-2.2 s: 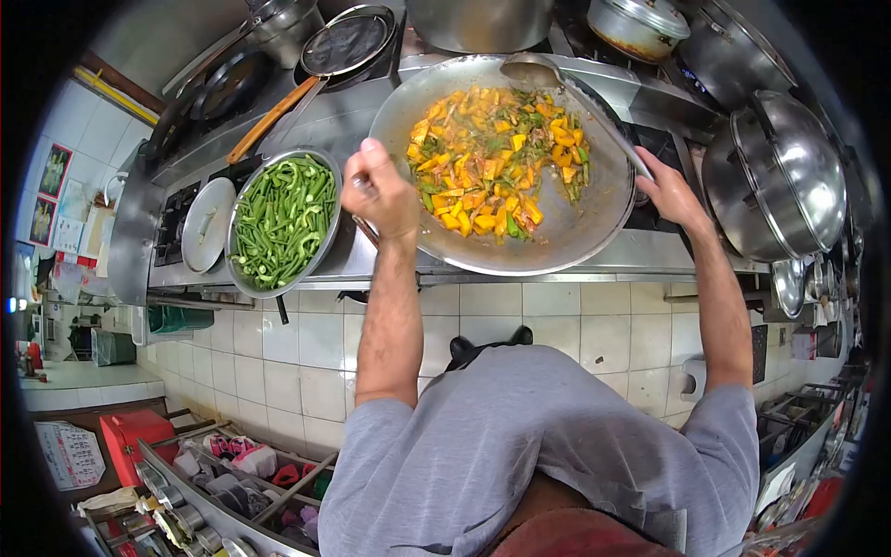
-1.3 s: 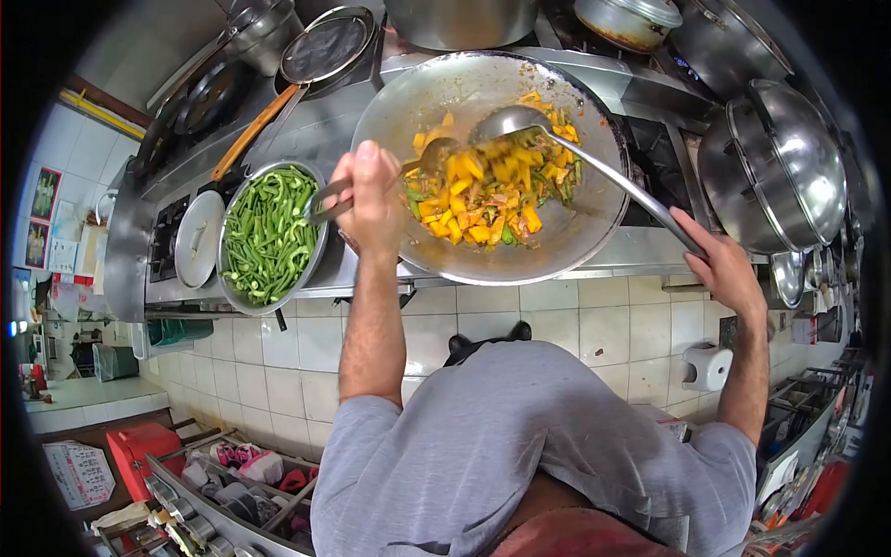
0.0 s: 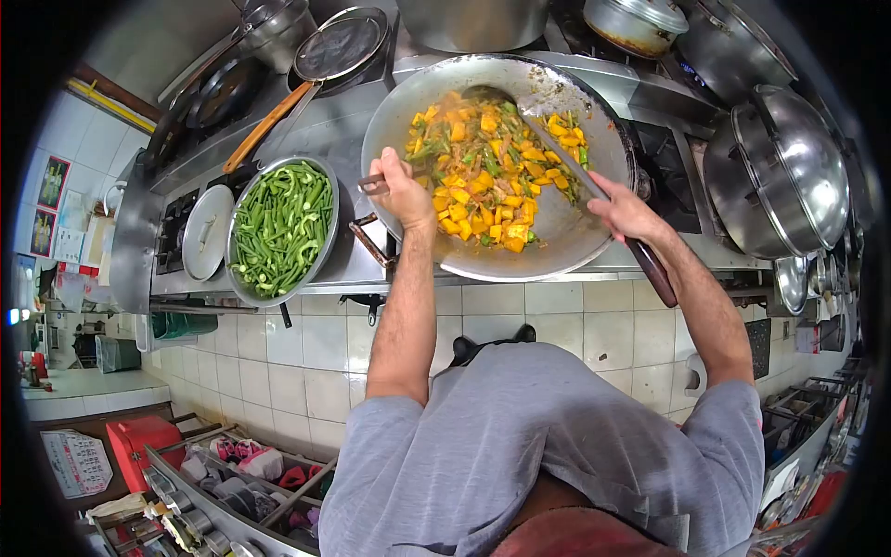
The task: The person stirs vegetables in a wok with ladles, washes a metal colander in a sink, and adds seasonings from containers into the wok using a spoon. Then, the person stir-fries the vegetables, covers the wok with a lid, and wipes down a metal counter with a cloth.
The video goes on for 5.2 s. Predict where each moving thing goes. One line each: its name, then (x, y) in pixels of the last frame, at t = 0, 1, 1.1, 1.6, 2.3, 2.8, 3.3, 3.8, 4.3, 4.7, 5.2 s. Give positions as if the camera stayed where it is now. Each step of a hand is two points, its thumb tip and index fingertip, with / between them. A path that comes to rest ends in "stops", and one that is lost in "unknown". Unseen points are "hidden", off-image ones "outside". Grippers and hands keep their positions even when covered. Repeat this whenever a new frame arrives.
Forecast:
large steel ladle with dark wooden handle: (571, 164) (578, 169) (589, 176) (650, 215) (661, 266) (665, 192) (587, 108) (542, 172) (605, 152) (572, 208) (491, 230)
long steel serving spoon: (406, 173) (369, 194) (370, 177) (375, 227) (469, 263) (423, 230) (395, 186) (376, 179) (378, 224) (478, 245) (458, 272)
left hand: (385, 150)/(397, 176) (324, 171)/(344, 203) (322, 154)/(340, 192) (314, 224)/(330, 259) (520, 244)/(482, 265) (453, 198)/(431, 228) (400, 156)/(404, 184) (326, 164)/(358, 181) (365, 233)/(373, 261) (518, 257)/(496, 250) (476, 339)/(487, 335)
right hand: (595, 207)/(589, 176) (651, 228)/(627, 191) (656, 240)/(636, 200) (722, 312)/(715, 263) (734, 332)/(722, 287) (724, 245)/(703, 213) (628, 162)/(624, 131) (617, 214)/(595, 187) (651, 230)/(651, 197) (605, 288)/(591, 269) (487, 306)/(493, 277)

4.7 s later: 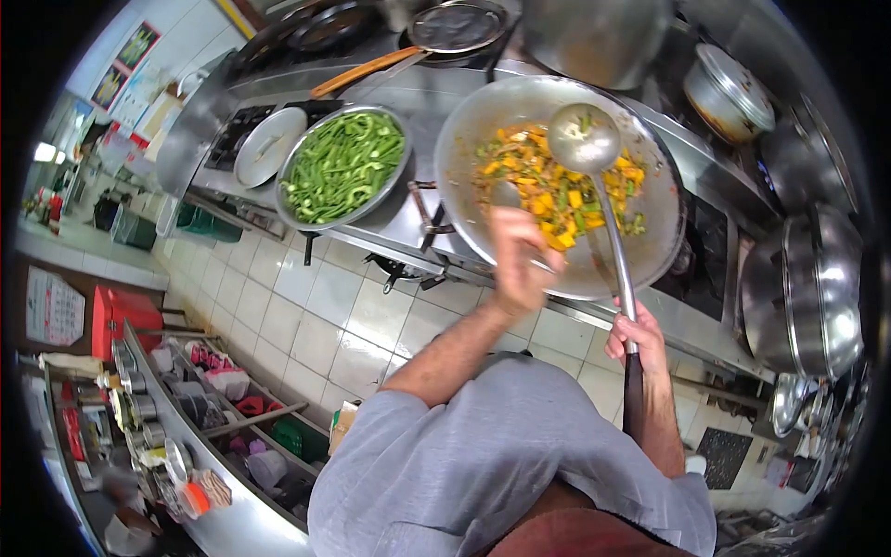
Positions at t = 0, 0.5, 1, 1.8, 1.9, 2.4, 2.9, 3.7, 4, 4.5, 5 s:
large steel ladle with dark wooden handle: (614, 244) (536, 234) (559, 231) (328, 162) (290, 173) (249, 176) (266, 162) (286, 210) stops
long steel serving spoon: (522, 237) (493, 257) (539, 265) (340, 195) (298, 203) (247, 192) (265, 171) (277, 143) stops
metal colander: (344, 168) (344, 168) (344, 168) (344, 168) (344, 168) (344, 168) (344, 168) (344, 172) (352, 172) (344, 197) (321, 187)
cut green vegetables: (344, 167) (344, 167) (344, 167) (344, 167) (344, 167) (344, 167) (344, 167) (338, 170) (343, 171) (331, 194) (290, 185)
left hand: (554, 258)/(539, 242) (487, 323)/(499, 322) (391, 255)/(395, 247) (331, 283)/(346, 233) (292, 261)/(302, 223) (238, 214)/(244, 203) (252, 194)/(256, 186) (249, 187)/(238, 180) (287, 172)/(283, 159) (288, 165)/(285, 163) (239, 151)/(238, 145)
right hand: (618, 324)/(612, 303) (508, 298)/(522, 275) (513, 303)/(532, 271) (324, 249)/(335, 207) (287, 237)/(292, 205) (237, 207)/(246, 197) (257, 185)/(266, 176) (382, 191)/(406, 194) (383, 189)/(400, 181) (349, 236)/(365, 224) (313, 238)/(335, 220)

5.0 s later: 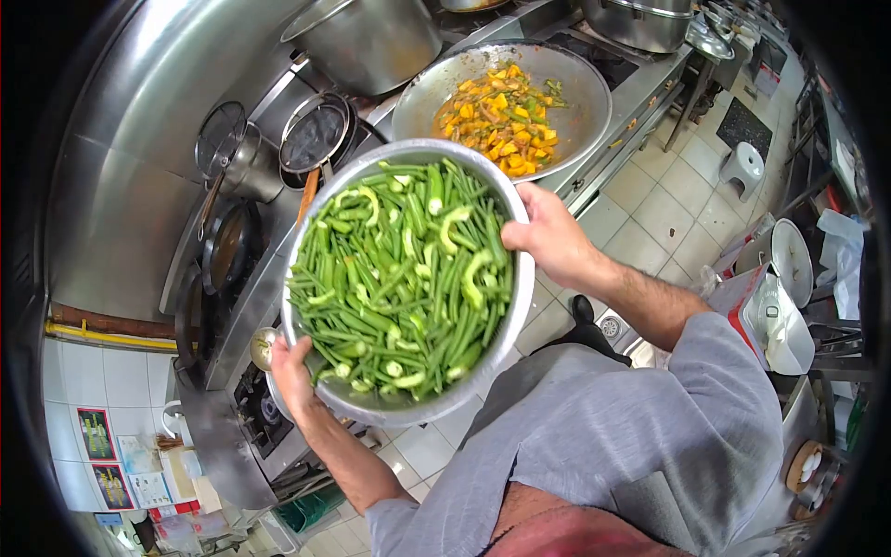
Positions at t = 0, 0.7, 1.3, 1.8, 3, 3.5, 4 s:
metal colander: (408, 281) (452, 97) (437, 98) (427, 103) (410, 45) (426, 67) (301, 192)
cut green vegetables: (401, 278) (455, 102) (481, 103) (488, 101) (485, 117) stops
left hand: (304, 339)/(297, 337) (372, 58)/(367, 54) (376, 42)/(369, 43) (372, 26)/(367, 26) outside (397, 38)/(394, 28) (289, 226)/(268, 237)
right hand: (502, 232)/(493, 209) (547, 105)/(541, 100) (533, 110)/(530, 104) (522, 113)/(514, 109) (490, 66)/(479, 61) (459, 86)/(451, 82) (538, 81)/(524, 65)

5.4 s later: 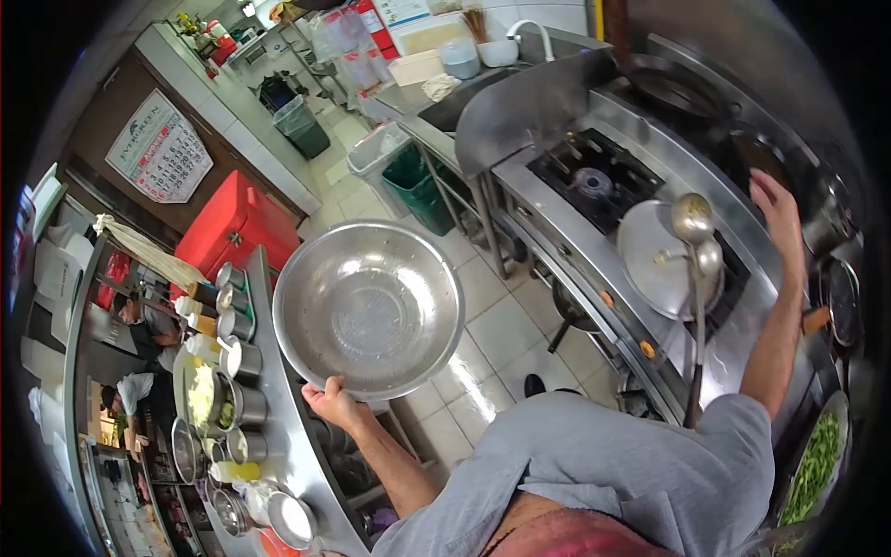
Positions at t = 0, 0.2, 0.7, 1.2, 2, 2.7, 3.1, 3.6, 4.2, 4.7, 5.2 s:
metal colander: (368, 311) (323, 288) (304, 202) (371, 100) (494, 95) (493, 101) (477, 95) (487, 98) (485, 90) stops
blue-green scouring pad: hidden hidden hidden hidden (461, 52) (461, 52) (458, 55) (499, 92) (479, 98) (480, 101) (489, 100)
white faucet handle: hidden hidden (478, 50) (522, 53) (560, 69) stops
left hand: (340, 381)/(324, 379) (300, 352)/(285, 357) (275, 237)/(263, 238) (335, 118)/(326, 116) (465, 94)/(462, 91) (466, 103)/(469, 108) (452, 96)/(456, 101) (463, 101)/(469, 102) (463, 87)/(465, 87) (469, 81)/(471, 80) (476, 85)/(476, 73)
right hand: (755, 187)/(752, 173) (590, 112)/(585, 100) (449, 71)/(448, 65) (514, 52)/(525, 56) (553, 67)/(564, 70) (498, 61)/(502, 61) (460, 56)/(461, 55) (498, 84)/(504, 81) (476, 95)/(478, 88) (470, 95)/(474, 88) (475, 104)/(483, 105)

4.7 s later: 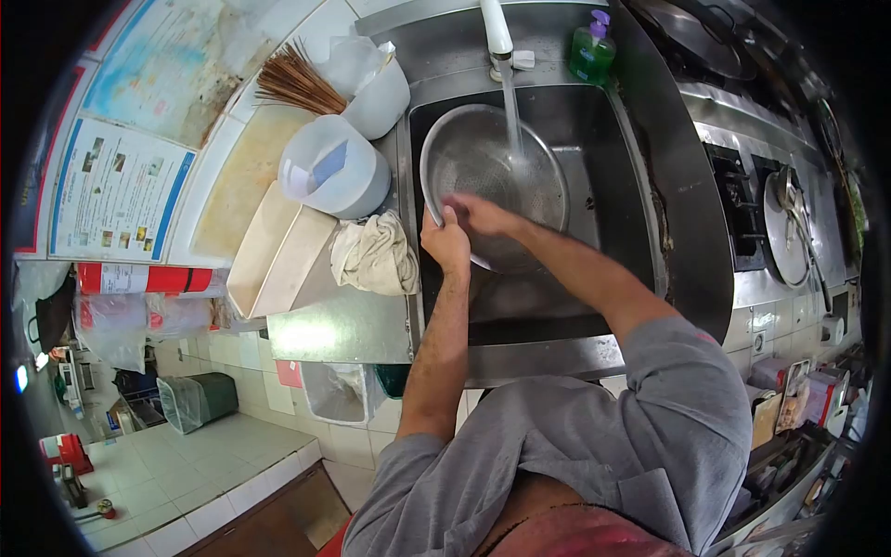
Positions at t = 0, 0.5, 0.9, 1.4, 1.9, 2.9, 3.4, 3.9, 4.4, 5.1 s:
metal colander: (494, 188) (501, 183) (517, 194) (562, 223) (530, 190) (521, 172) (545, 170) (555, 152) (570, 157) (496, 173)
blue-green scouring pad: (454, 212) (501, 205) (546, 200) (561, 184) (536, 274) (320, 161) stops
left hand: (447, 207)/(442, 199) (481, 206)/(443, 179) (547, 219)/(534, 172) (536, 181)/(516, 195) (501, 211)/(516, 215) (502, 86)/(508, 96) (527, 80)/(539, 89) (531, 68)/(536, 75) (522, 74)/(515, 73) (458, 120)/(442, 111)
right hand: (453, 223)/(439, 203) (504, 238)/(496, 221) (558, 231)/(548, 206) (562, 211)/(579, 192) (569, 252)/(546, 244) (479, 77)/(488, 78) (554, 151)/(554, 133) (575, 138)/(577, 131) (626, 172)/(634, 179) (517, 85)/(522, 78)

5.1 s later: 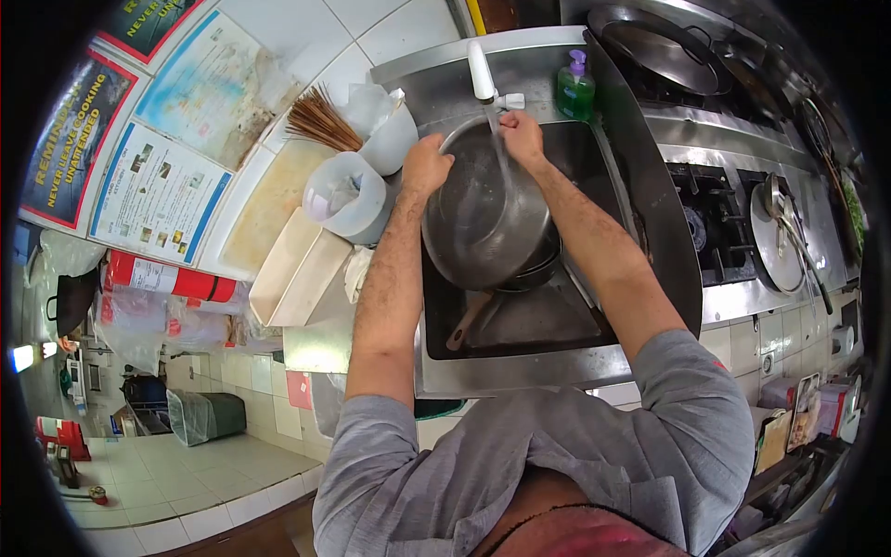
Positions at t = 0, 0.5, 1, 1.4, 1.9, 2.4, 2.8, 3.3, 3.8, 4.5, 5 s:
metal colander: (486, 202) (546, 201) (477, 228) (421, 231) (411, 255) (476, 301) (506, 328) (798, 311) (830, 404) (836, 389) (838, 361)
left hand: (452, 157)/(439, 149) (476, 226)/(474, 213) (423, 217)/(415, 215) (364, 286)/(361, 312) (356, 324)/(355, 347) (386, 380)/(385, 404) (398, 421)/(390, 431) (716, 412)/(711, 384) (797, 388)/(801, 374) (831, 374)/(826, 371) (831, 354)/(831, 354)
right hand: (503, 125)/(507, 119) (498, 140)/(493, 134) (487, 124)/(484, 124) (508, 104)/(514, 91) (512, 122)/(510, 126) (601, 340)/(603, 324) (667, 451)/(671, 437) (737, 485)/(735, 476) (810, 468)/(807, 451) (826, 414)/(823, 413) unknown

